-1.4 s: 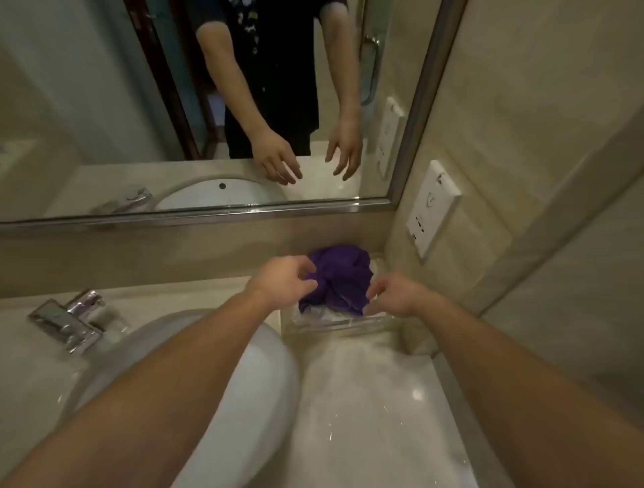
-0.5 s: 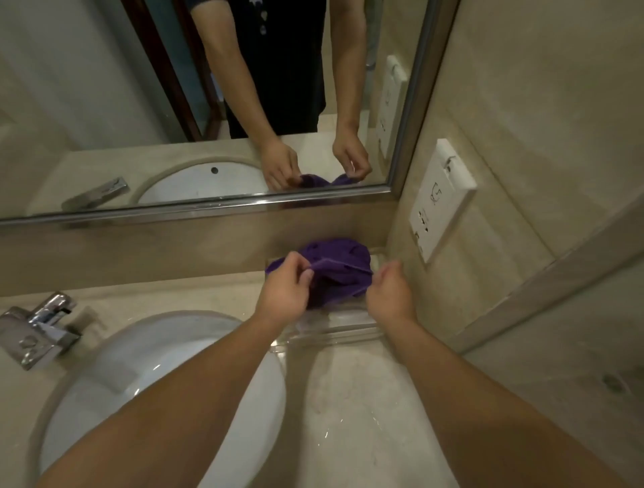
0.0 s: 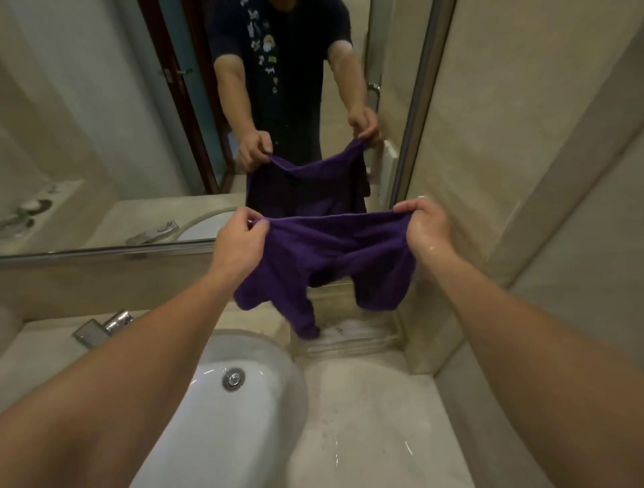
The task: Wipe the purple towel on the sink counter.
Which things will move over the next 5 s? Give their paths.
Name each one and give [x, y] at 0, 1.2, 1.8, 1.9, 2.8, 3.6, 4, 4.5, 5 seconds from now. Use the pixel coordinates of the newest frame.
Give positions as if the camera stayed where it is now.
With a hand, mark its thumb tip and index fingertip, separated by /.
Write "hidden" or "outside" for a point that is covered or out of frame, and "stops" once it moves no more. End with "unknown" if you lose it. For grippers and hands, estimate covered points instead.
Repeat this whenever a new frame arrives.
purple towel: [330, 256] [377, 397] [368, 386] [368, 385] [369, 392] [368, 401] [374, 424] [384, 461] outside
left hand: [264, 220]/[265, 222] [356, 397]/[355, 360] [336, 387]/[343, 369] [341, 390]/[351, 364] [362, 390]/[356, 385] [356, 402]/[361, 380] [361, 424]/[365, 401] [371, 460]/[376, 432] outside/[385, 468]
right hand: [415, 220]/[391, 212] [391, 397]/[393, 359] [410, 402]/[387, 367] [407, 402]/[385, 366] [378, 398]/[374, 375] [385, 404]/[377, 371] [391, 431]/[382, 395] [404, 473]/[394, 428] outside/[403, 464]

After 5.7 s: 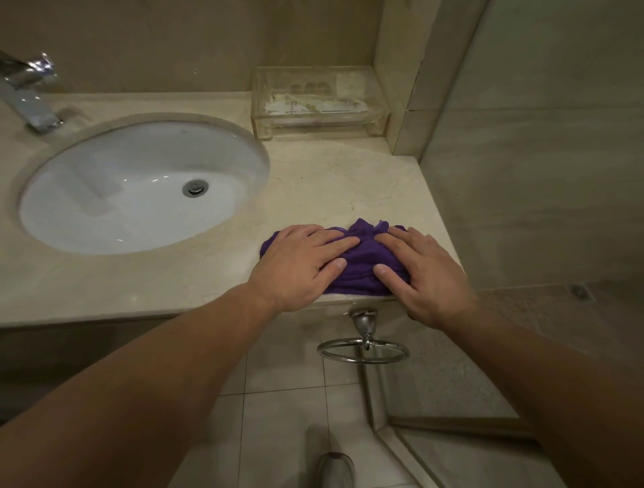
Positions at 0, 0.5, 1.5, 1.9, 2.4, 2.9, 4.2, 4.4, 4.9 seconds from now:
purple towel: [359, 264] [360, 280] [378, 250] [372, 238] [366, 216] [370, 213] [352, 232] [354, 230] [336, 167]
left hand: [342, 256]/[353, 238] [352, 304]/[354, 255] [321, 235]/[318, 218] [367, 231]/[351, 209] [355, 204]/[357, 194] [361, 196]/[364, 188] [346, 223]/[333, 196] [357, 243]/[339, 215] [336, 157]/[327, 145]
right hand: [379, 263]/[378, 236] [373, 297]/[379, 255] [391, 210]/[419, 221] [379, 236]/[394, 210] [374, 203]/[386, 192] [379, 201]/[391, 193] [368, 212]/[383, 213] [360, 218]/[376, 199] [344, 148]/[351, 147]

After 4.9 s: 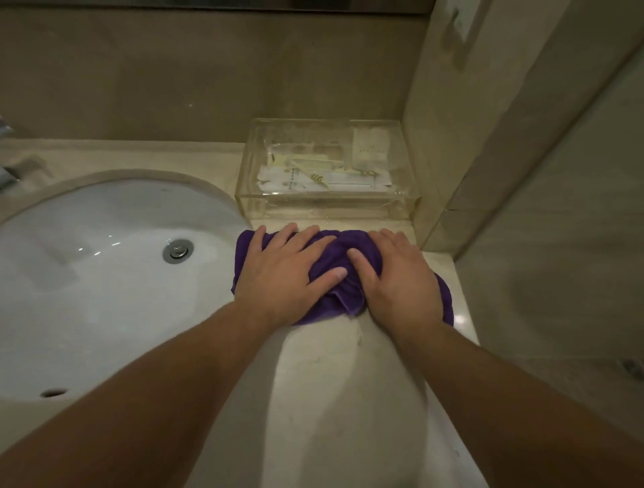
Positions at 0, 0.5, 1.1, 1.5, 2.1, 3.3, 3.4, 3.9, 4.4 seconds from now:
purple towel: [342, 268] [338, 237] [348, 271] [363, 318] [373, 412] [125, 438] [92, 440] outside outside
left hand: [341, 265]/[333, 232] [338, 220]/[320, 205] [344, 273]/[339, 237] [358, 327]/[355, 277] [370, 433]/[366, 358] [95, 468]/[130, 390] [60, 467]/[99, 387] outside outside
right hand: [354, 248]/[364, 236] [349, 211]/[368, 216] [363, 260]/[365, 245] [382, 311]/[385, 280] [398, 414]/[408, 357] [106, 437]/[164, 363] [62, 442]/[130, 361] outside outside

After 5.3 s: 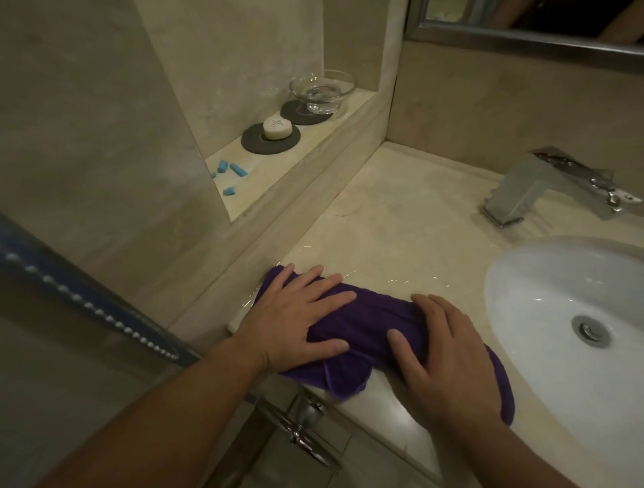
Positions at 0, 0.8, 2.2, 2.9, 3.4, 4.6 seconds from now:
purple towel: [368, 327] [358, 315] [395, 242] [405, 210] [412, 193] [428, 162]
left hand: [347, 340]/[355, 288] [351, 329]/[330, 286] [383, 248]/[378, 220] [399, 218]/[394, 194] [408, 196]/[402, 176] [429, 148]/[411, 153]
right hand: [393, 329]/[409, 303] [396, 336]/[429, 300] [418, 245]/[444, 221] [427, 205]/[442, 189] [431, 186]/[447, 173] [448, 148]/[458, 152]

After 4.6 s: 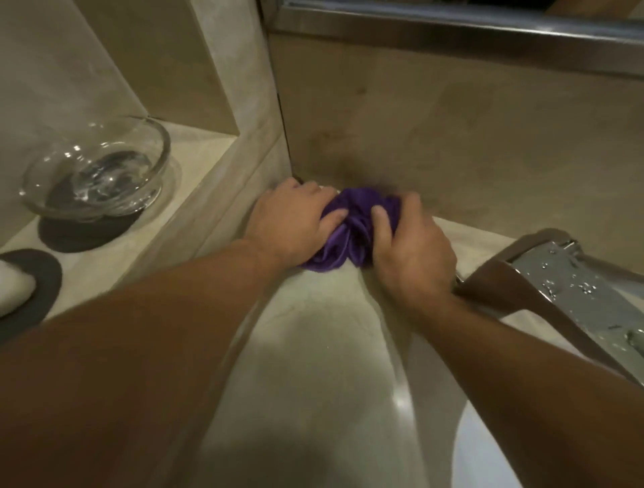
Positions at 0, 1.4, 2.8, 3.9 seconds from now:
purple towel: [352, 224] [360, 220] [321, 321] [256, 482]
left hand: [349, 208]/[328, 205] [349, 218]/[346, 185] [289, 333]/[315, 296] [206, 468]/[253, 437]
right hand: [377, 206]/[395, 200] [373, 214]/[383, 184] [324, 340]/[357, 293] outside/[297, 451]

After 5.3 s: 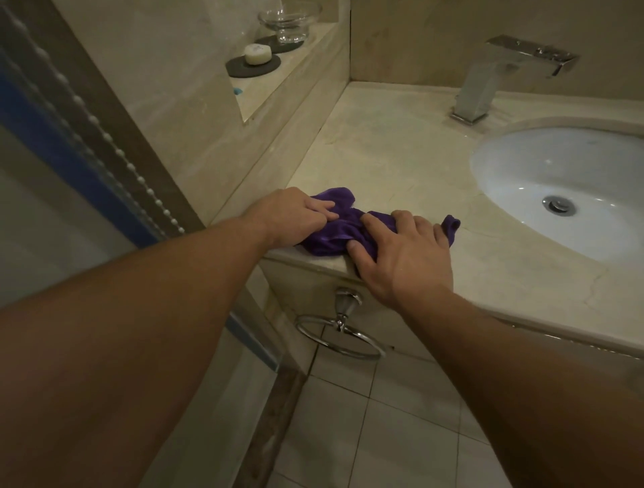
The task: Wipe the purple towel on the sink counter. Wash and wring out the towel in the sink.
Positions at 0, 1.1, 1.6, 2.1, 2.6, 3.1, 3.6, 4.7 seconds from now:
purple towel: [344, 227] [349, 266] [426, 332] outside hidden hidden hidden outside
left hand: [321, 218]/[342, 215] [328, 279]/[335, 243] [407, 335]/[425, 305] outside unknown
right hand: [353, 236]/[366, 215] [365, 302]/[372, 263] [439, 371]/[435, 333] outside unknown

